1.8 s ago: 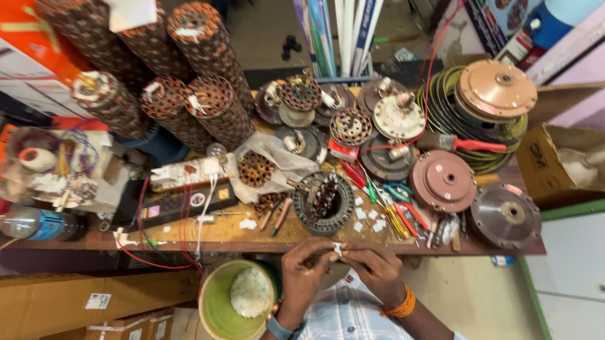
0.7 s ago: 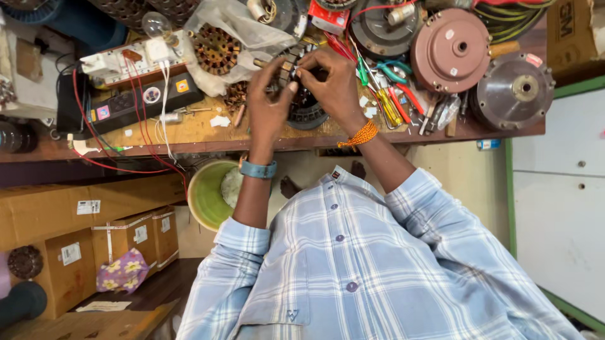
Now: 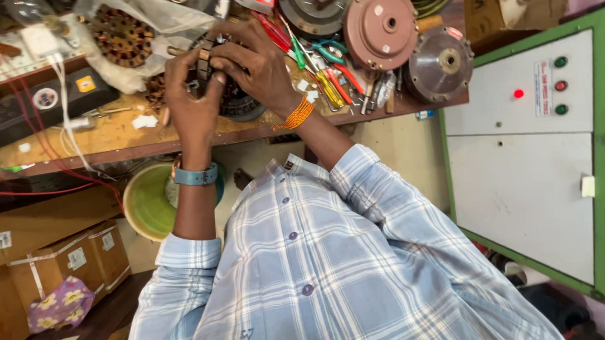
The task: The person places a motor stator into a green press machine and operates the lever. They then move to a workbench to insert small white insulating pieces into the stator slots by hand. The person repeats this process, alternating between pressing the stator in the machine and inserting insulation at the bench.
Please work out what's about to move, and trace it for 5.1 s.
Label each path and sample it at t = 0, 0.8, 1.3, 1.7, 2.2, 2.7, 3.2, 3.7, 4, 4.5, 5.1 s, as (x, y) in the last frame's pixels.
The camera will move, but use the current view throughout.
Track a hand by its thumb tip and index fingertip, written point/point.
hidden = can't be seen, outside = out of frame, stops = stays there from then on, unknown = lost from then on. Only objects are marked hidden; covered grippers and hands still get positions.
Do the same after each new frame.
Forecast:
copper-wound stator with shaft and white inserts: (206, 64) (224, 64) (225, 52) (219, 60) (214, 60) (214, 60) (214, 60) (214, 60) (212, 63) (218, 62) (222, 61)
steel scissors: hidden hidden hidden (283, 20) outside (282, 111) (270, 89) (268, 76) (249, 87) (234, 76) (240, 80)
left hand: (224, 75)/(202, 47) (212, 57)/(196, 45) (221, 49)/(206, 42) (197, 65)/(187, 51) (228, 91)/(209, 74) (281, 109)/(209, 59) (286, 85)/(272, 58) (204, 89)/(203, 70) (225, 81)/(198, 61) (229, 83)/(212, 74) (235, 87)/(216, 72)
right hand: (226, 63)/(228, 53) (313, 62)/(314, 61) (289, 55)/(267, 20) (280, 58)/(268, 23) outside (286, 95)/(285, 113) (320, 98)/(317, 104) (298, 106)/(285, 70) (280, 109)/(262, 80) (267, 89)/(248, 64) (268, 89)/(250, 69)

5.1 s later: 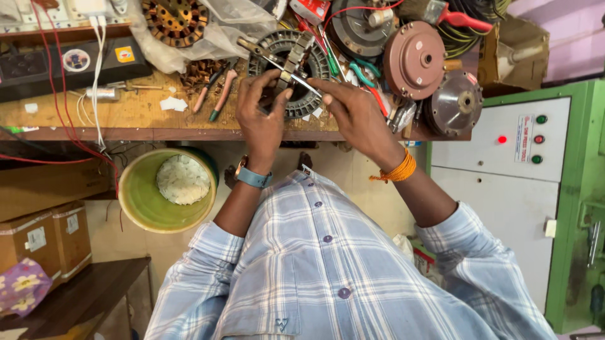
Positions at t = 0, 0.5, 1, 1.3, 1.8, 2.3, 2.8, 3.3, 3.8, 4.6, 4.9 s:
copper-wound stator with shaft and white inserts: (292, 66) (291, 62) (295, 61) (294, 67) (294, 61) (298, 68) (298, 79) (281, 69) stops
steel scissors: (310, 89) (324, 85) (319, 88) (330, 95) (320, 98) (356, 118) (355, 94) (354, 69) stops
small white insulating piece: hidden hidden hidden hidden hidden hidden (340, 115) (310, 118) (325, 147) hidden hidden
left hand: (290, 92)/(278, 74) (284, 87)/(274, 72) (284, 89)/(277, 69) (282, 87)/(278, 66) (279, 85)/(274, 64) (282, 82)/(276, 60) (278, 71)/(265, 60) (245, 96)/(227, 77) (331, 164)/(331, 138) (335, 107)/(319, 102) (359, 123)/(351, 103)
right hand: (326, 101)/(313, 79) (331, 91)/(326, 84) (332, 110)/(325, 84) (340, 93)/(325, 90) (329, 109)/(320, 86) (380, 119)/(363, 101) (349, 80)/(349, 74) (318, 118)/(308, 109) (326, 141)/(324, 136) (345, 111)/(347, 100) (354, 106)/(349, 110)

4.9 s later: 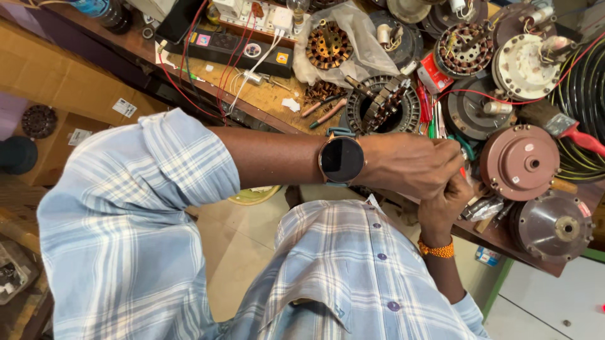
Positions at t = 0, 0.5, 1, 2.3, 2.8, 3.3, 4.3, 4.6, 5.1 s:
copper-wound stator with shaft and white inserts: (383, 102) (383, 102) (383, 102) (386, 102) (383, 97) (378, 113) (383, 107) stops
small white insulating piece: hidden hidden hidden (382, 109) (386, 94) (383, 105) hidden hidden hidden
small white insulating piece: (398, 163) (398, 163) (398, 163) (398, 163) (398, 163) (398, 163) (396, 169) (396, 170) (381, 187)
left hand: (430, 179)/(431, 159) (441, 174)/(435, 161) (419, 41)/(414, 21) (368, 122)/(365, 98) (374, 111)/(379, 84) (383, 112)/(373, 97) (378, 102)/(371, 88) (380, 96)/(370, 85) (376, 200)/(379, 188)
right hand: (433, 167)/(427, 170) (448, 172)/(440, 168) (398, 150)/(440, 88) (386, 114)/(391, 112) (385, 97)/(392, 97) (423, 150)/(422, 146) (374, 190)/(371, 181) (397, 171)/(398, 165) (379, 189)/(381, 187)

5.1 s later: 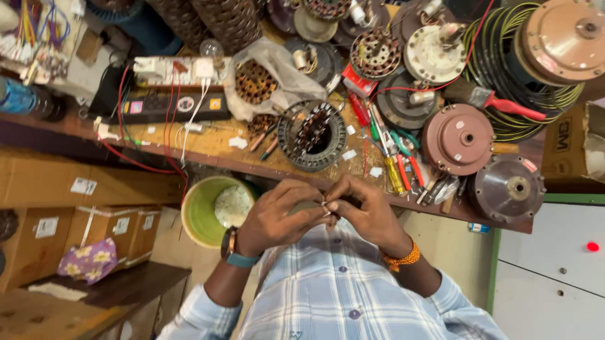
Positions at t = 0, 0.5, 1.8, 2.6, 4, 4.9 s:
small white insulating piece: (325, 204) (316, 180) hidden hidden hidden hidden
small white insulating piece: (349, 155) (349, 155) (349, 160) (363, 154) (307, 135) hidden
left hand: (324, 218)/(320, 207) (312, 173)/(313, 177) (308, 120)/(296, 122) (310, 117)/(299, 111) (306, 150)/(292, 125) (310, 125)/(300, 115)
right hand: (329, 204)/(331, 202) (325, 180)/(327, 177) (353, 164)/(350, 156) (364, 148)/(364, 143) (310, 136)/(313, 135) (361, 146)/(359, 145)

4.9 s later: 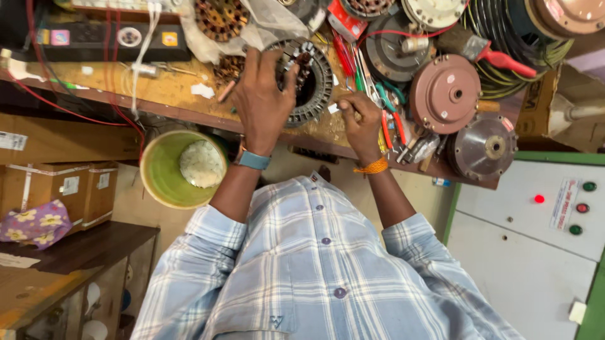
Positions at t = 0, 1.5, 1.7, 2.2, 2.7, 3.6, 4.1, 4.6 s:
copper-wound stator with shaft and white inserts: (296, 68) (293, 69) (289, 73) (290, 73) (287, 71) (281, 70) hidden hidden
green-handled screwdriver: (359, 81) hidden (337, 90) (367, 111) (369, 109) (372, 105) hidden hidden
left hand: (290, 68)/(277, 54) (288, 79)/(277, 54) (282, 81)/(271, 57) (278, 82)/(268, 61) (277, 81)/(265, 56) (385, 200)/(393, 188) outside unknown
right hand: (345, 96)/(342, 95) (372, 88)/(369, 81) (329, 92)/(327, 80) (358, 100)/(344, 93) (342, 85)/(341, 81) (482, 231)/(475, 223) outside outside

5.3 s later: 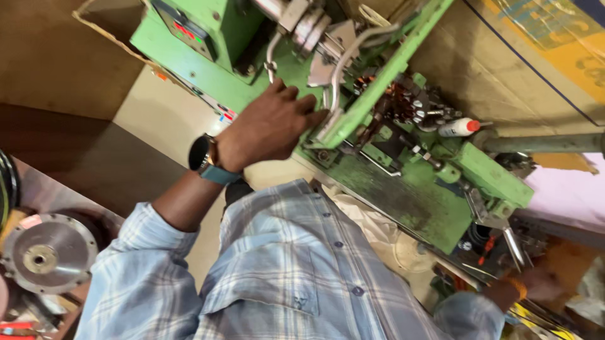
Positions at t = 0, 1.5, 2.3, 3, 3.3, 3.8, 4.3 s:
steel machine lever: (513, 247) hidden (490, 264) (467, 261) (452, 259) (413, 254) (413, 254)
curved steel winding arm: (271, 66) (272, 80) (272, 80) (279, 80) (290, 84) (290, 81) (310, 107)
copper-wound stator: (392, 96) (384, 77) (372, 84) (372, 84) (373, 87) (372, 85) (378, 82)
left hand: (293, 125)/(323, 110) (284, 89)/(294, 88) (352, 103)/(355, 90) (298, 141)/(303, 120) (302, 142)/(321, 127) (312, 132)/(318, 102) (228, 137)/(241, 133)
right hand: (568, 263)/(558, 263) (388, 84)/(409, 69) (499, 274)/(477, 282) (500, 185)/(510, 178) (365, 88)/(373, 66) (385, 61)/(382, 62) (397, 61)/(393, 60)

